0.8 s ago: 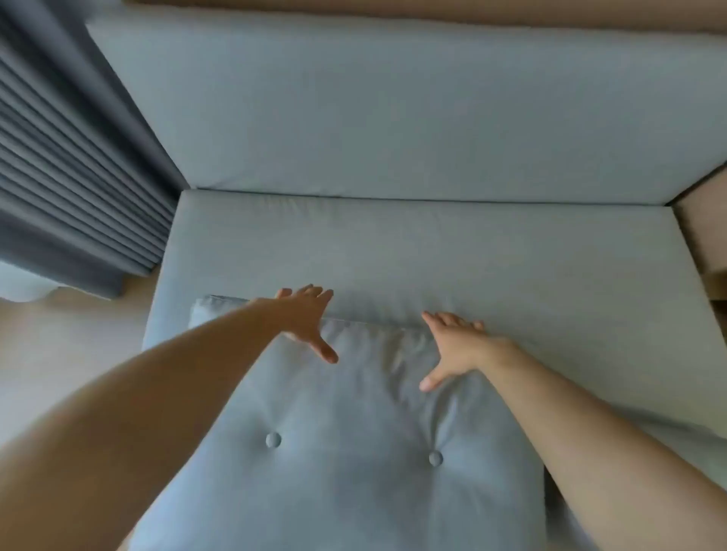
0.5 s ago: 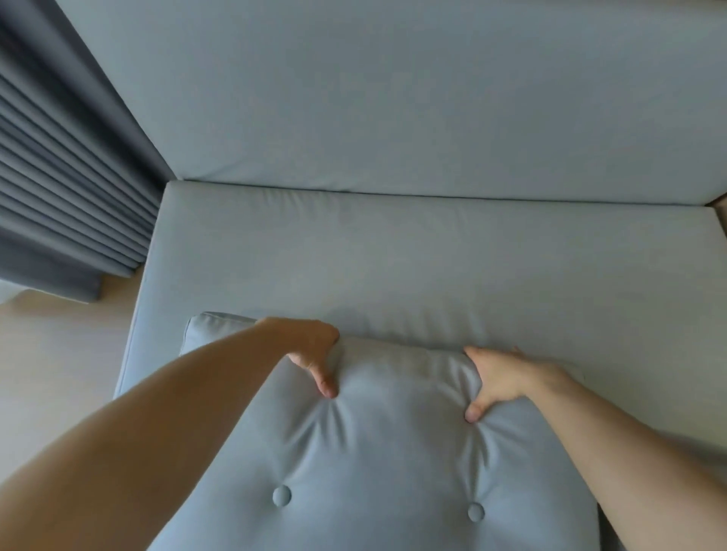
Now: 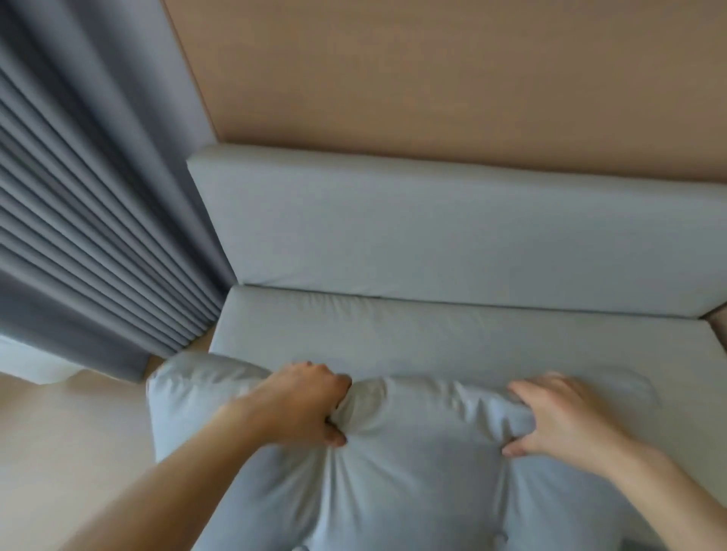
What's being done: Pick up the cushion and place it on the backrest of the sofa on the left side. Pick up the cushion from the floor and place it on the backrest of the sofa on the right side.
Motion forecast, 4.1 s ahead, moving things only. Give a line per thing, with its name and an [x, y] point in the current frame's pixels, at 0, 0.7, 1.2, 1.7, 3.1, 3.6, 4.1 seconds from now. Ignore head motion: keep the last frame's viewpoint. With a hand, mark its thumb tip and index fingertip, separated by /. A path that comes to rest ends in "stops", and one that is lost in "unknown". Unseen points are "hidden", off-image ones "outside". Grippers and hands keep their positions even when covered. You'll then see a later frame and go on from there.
gray button-tufted cushion: [403, 500] [364, 281] [367, 273] stops
left hand: [344, 442]/[336, 402] [313, 266]/[298, 190] [378, 266]/[338, 179] outside outside outside outside
right hand: [505, 467]/[515, 408] [418, 268]/[446, 196] [444, 293]/[485, 214] outside outside outside outside

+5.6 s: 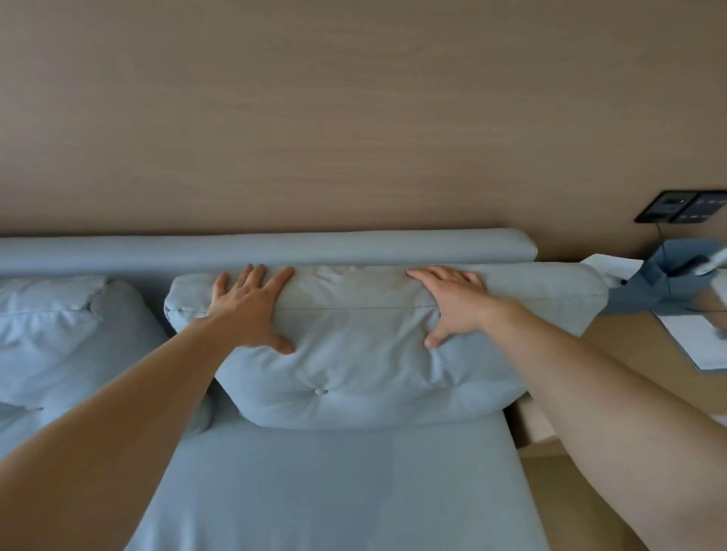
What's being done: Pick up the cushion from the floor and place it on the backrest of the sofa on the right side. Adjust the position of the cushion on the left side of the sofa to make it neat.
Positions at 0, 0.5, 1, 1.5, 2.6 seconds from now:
gray button-tufted cushion: [381, 350] [391, 348] [370, 352] [376, 352] [20, 375]
left hand: [298, 351]/[287, 261] [360, 346]/[356, 270] [324, 328]/[331, 281] [328, 353]/[313, 261] outside
right hand: [425, 350]/[410, 271] [514, 299]/[589, 271] [535, 279]/[557, 297] [498, 300]/[550, 284] outside

